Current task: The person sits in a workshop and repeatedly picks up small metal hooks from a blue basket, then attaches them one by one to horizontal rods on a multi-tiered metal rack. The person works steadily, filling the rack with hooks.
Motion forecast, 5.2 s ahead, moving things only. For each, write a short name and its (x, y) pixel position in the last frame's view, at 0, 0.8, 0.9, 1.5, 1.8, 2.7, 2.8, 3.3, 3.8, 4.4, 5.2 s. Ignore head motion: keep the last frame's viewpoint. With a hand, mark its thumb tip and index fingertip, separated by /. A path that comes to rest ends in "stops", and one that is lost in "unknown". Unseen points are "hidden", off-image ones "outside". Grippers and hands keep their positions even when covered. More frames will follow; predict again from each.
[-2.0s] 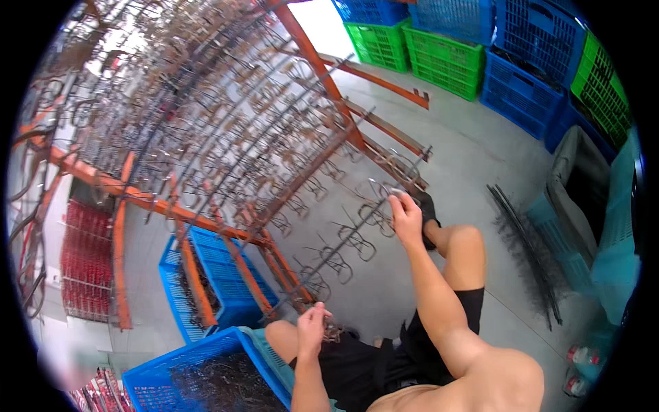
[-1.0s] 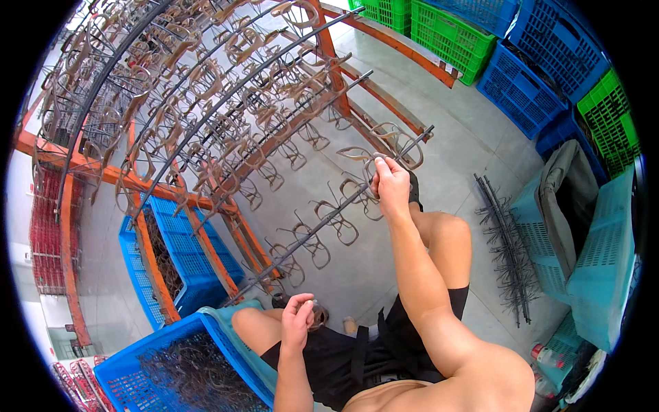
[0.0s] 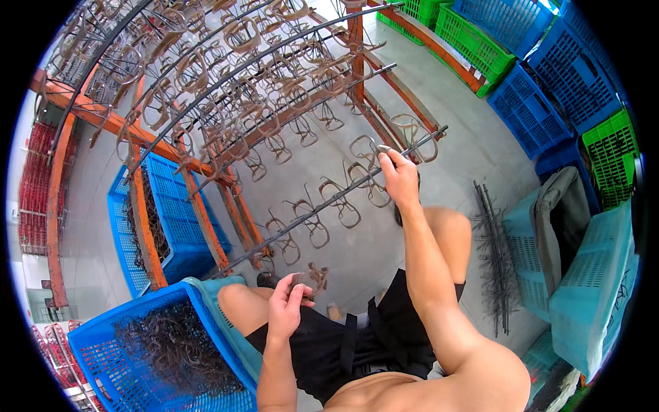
brown eyeglass frame: (313, 282) (310, 279) (313, 277) (345, 166) (342, 168) (344, 171) (344, 172) (342, 176) (347, 175) (351, 173) (337, 175)
brown eyeglass frame: hidden hidden hidden (315, 287) (317, 287) (309, 274) (311, 275) (312, 279) stops
left hand: (299, 286)/(301, 277) (276, 285)/(289, 285) (277, 284)/(289, 282) (293, 287)/(300, 282) (294, 288)/(301, 283) (272, 282)/(285, 277) (274, 282)/(287, 279) (279, 286)/(291, 284) (282, 288)/(293, 284) stops
right hand: (383, 154)/(382, 154) (337, 251)/(340, 223) (333, 269)/(329, 252) (358, 168)/(356, 181) (355, 167)/(353, 181) (360, 188)/(371, 173) (355, 188)/(362, 175) (361, 185)/(358, 185) (369, 174)/(363, 183) (367, 178)/(362, 185) (348, 181)/(345, 184)

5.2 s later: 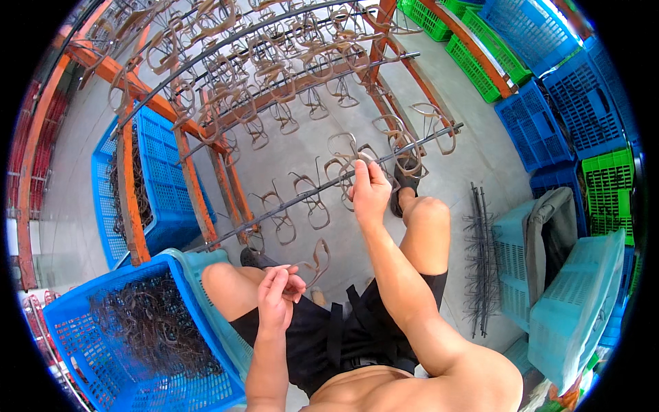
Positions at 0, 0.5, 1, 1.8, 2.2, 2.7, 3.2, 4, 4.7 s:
black metal rod with wire prongs: (332, 183) (332, 183) (332, 183) (323, 189) (323, 189) (319, 190) (326, 186) stops
brown eyeglass frame: (312, 266) (312, 264) (325, 202) (317, 172) (316, 171) (310, 176) (325, 177) (316, 185) (316, 185)
brown eyeglass frame: hidden hidden hidden hidden hidden hidden hidden (171, 304) (281, 186)
brown eyeglass frame: hidden hidden hidden hidden hidden hidden hidden (162, 322) (229, 256)
left hand: (280, 271)/(292, 269) (276, 269)/(289, 267) (292, 254)/(299, 239) (225, 232)/(230, 227) (226, 235)/(231, 230) (232, 233)/(235, 228) (184, 296)/(176, 298) (166, 325)/(172, 318) (213, 243)/(218, 237)
right hand: (361, 162)/(356, 166) (365, 163)/(367, 159) (328, 233)/(319, 222) (333, 172)/(329, 183) (329, 177)/(324, 183) (320, 180)/(322, 180) (339, 199)/(352, 184) (188, 300)/(194, 273) (296, 201)/(296, 204)

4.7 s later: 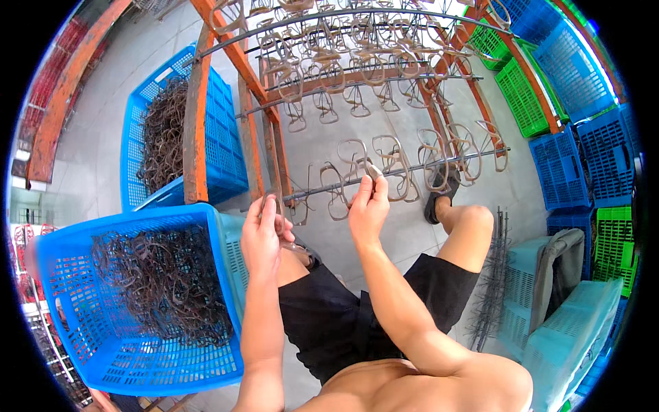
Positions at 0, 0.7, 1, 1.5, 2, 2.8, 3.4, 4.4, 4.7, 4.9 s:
brown eyeglass frame: (356, 161) (337, 166) (342, 169) (343, 166) (347, 173) stops
brown eyeglass frame: (285, 218) (291, 202) (290, 205) (288, 202) (302, 209) (307, 177) (301, 177) (303, 181) (297, 188) (295, 185)
left hand: (272, 201)/(276, 196) (286, 194)/(289, 200) (286, 195)/(289, 201) (279, 194)/(285, 198) (300, 214)/(305, 212) (287, 188)/(291, 188) (285, 190)/(288, 188) (294, 188)/(293, 195) (275, 162)/(286, 172) (274, 165)/(284, 170)
right hand: (366, 178)/(363, 181) (346, 176)/(346, 171) (348, 177)/(352, 168) (349, 175)/(349, 169) (307, 237)/(318, 202) (317, 184)/(314, 181) (310, 183)/(307, 189) (311, 192)/(315, 177) (307, 181)/(313, 167) (299, 186)/(304, 173)

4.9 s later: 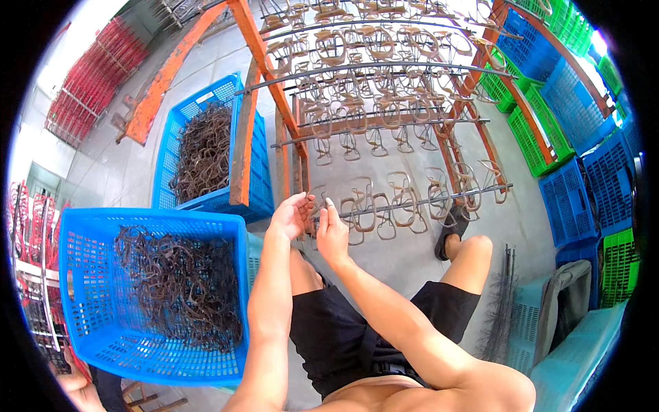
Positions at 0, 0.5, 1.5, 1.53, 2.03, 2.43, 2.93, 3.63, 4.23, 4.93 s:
black metal rod with wire prongs: (395, 206) (395, 206) (410, 211) (414, 216) (415, 223) (398, 212) (407, 204) (389, 208) stops
left hand: (301, 192)/(309, 197) (304, 193)/(306, 196) (296, 227)/(293, 225) (300, 230)/(297, 230) (309, 221)/(310, 214) (282, 231)/(283, 224) (288, 228)/(288, 219) (302, 206)/(307, 212) (314, 229)/(316, 222) (319, 223)/(316, 217)
right hand: (322, 211)/(326, 201) (322, 212)/(326, 201) (512, 196)/(511, 194) (518, 200)/(518, 198) (520, 229)/(522, 220) (498, 202)/(497, 194) (496, 191)/(496, 181) (348, 233)/(352, 215) (333, 228)/(336, 212) (329, 225)/(327, 217)

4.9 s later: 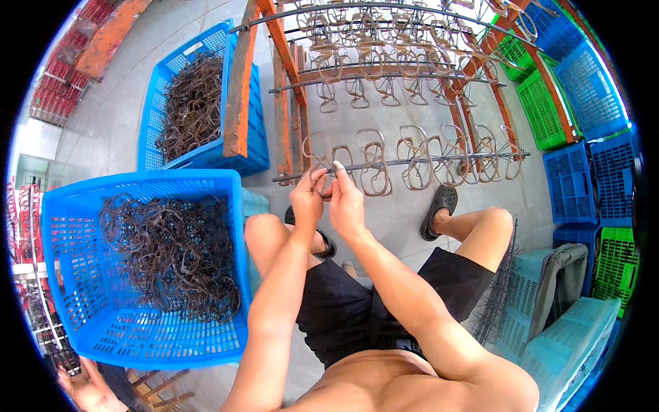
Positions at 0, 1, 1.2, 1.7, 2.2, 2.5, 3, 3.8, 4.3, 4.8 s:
black metal rod with wire prongs: (404, 162) (404, 162) (404, 162) (404, 162) (404, 162) (404, 162) (404, 162) (404, 162) (422, 163) (411, 174)
left hand: (324, 178)/(321, 171) (325, 182)/(325, 174) (326, 182)/(325, 174) (326, 183)/(325, 172) (325, 182)/(324, 173) (325, 184)/(324, 173) (331, 190)/(326, 176) (288, 190)/(287, 174) (278, 189)/(277, 180) (314, 171)/(312, 166)
right hand: (337, 181)/(335, 172) (345, 183)/(339, 185) (350, 181)/(342, 187) (346, 184)/(339, 188) (348, 182)/(340, 189) (340, 184)/(336, 178) (329, 187)/(330, 171) (464, 230)/(458, 224) (522, 161)/(522, 153) (507, 193)/(509, 187)

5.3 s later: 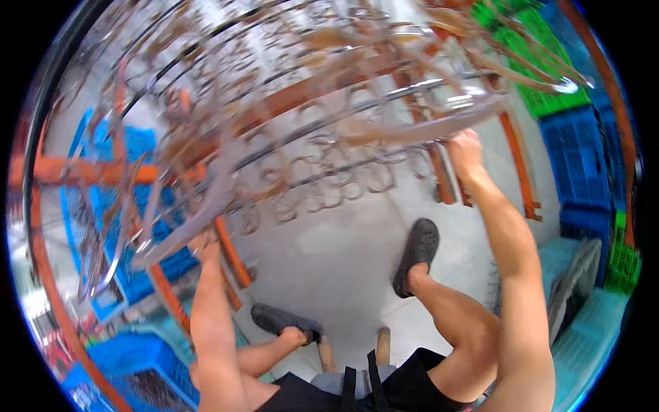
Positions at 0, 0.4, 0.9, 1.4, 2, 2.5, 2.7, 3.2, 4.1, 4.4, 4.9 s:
black metal rod with wire prongs: (327, 173) (326, 151) hidden hidden hidden hidden hidden hidden hidden hidden hidden
left hand: (209, 224)/(202, 219) (222, 274)/(215, 272) (257, 411)/(252, 405) unknown
right hand: (450, 141)/(447, 129) (427, 126)/(428, 114) (448, 266)/(442, 253) unknown

